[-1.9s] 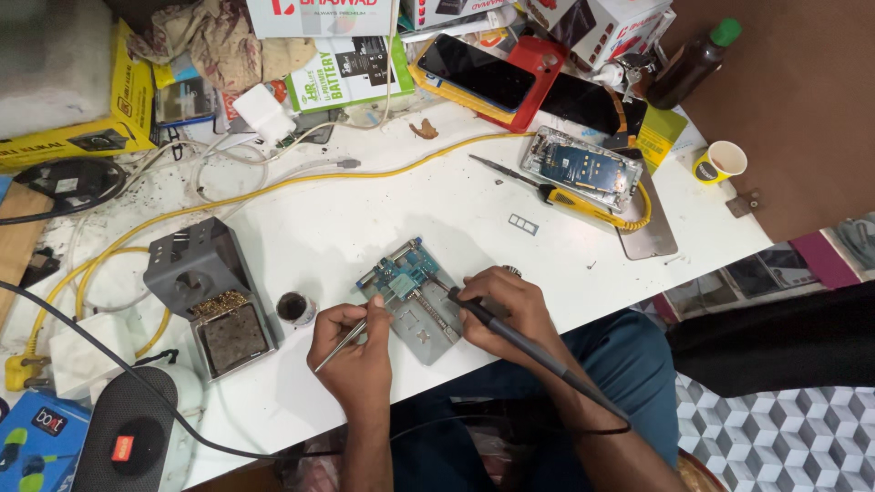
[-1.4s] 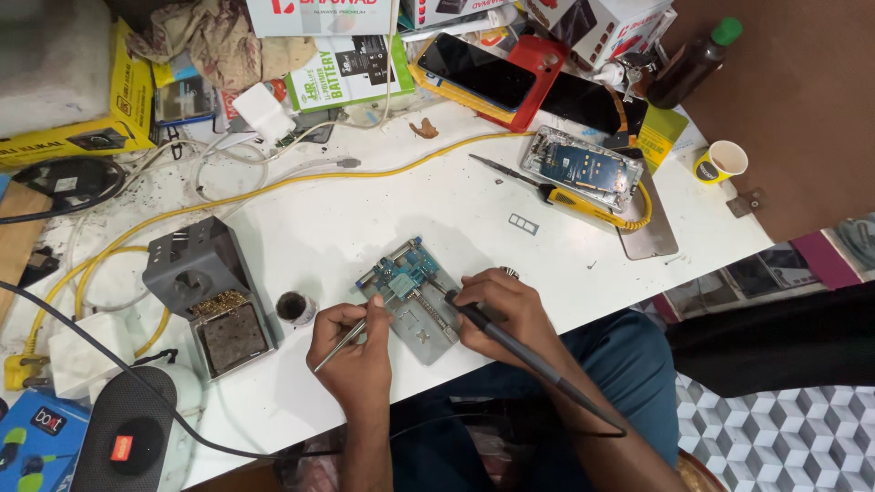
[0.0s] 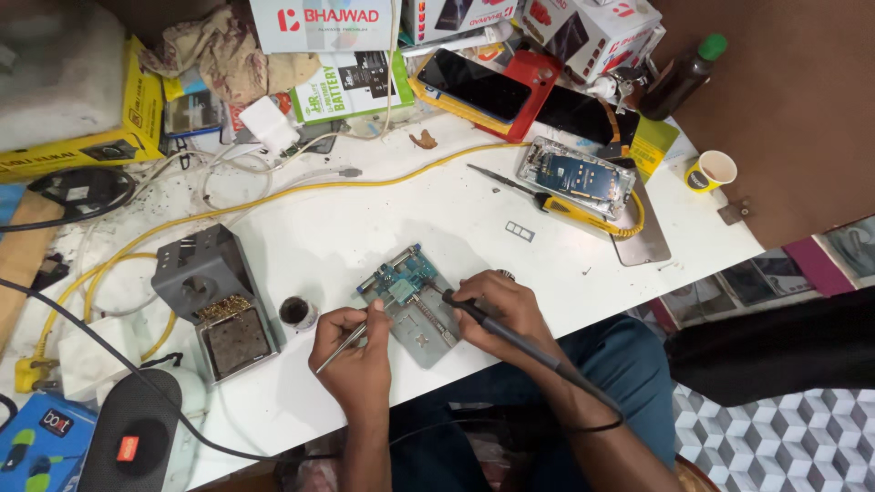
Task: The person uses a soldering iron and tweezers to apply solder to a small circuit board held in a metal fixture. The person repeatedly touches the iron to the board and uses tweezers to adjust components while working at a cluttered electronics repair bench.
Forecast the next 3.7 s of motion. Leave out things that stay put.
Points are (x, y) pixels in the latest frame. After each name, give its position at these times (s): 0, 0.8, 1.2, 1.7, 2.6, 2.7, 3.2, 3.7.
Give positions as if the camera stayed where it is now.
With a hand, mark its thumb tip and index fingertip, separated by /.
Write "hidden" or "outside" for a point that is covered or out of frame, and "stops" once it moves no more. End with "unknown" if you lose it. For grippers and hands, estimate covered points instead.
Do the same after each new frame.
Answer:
black soldering iron: (511, 338) (556, 292) (555, 299) (553, 303) (504, 319) (504, 318) (509, 327) (512, 330)
metal tweezers: (349, 342) (340, 348) (336, 357) (341, 342) stops
left hand: (377, 305)/(366, 318) (370, 315)/(360, 330) (365, 323)/(353, 333) (374, 313)/(362, 320) (375, 301)/(366, 311) stops
right hand: (458, 315)/(459, 297) (517, 268)/(514, 261) (513, 282)/(513, 266) (510, 281)/(507, 261) (465, 302)/(467, 285) stops

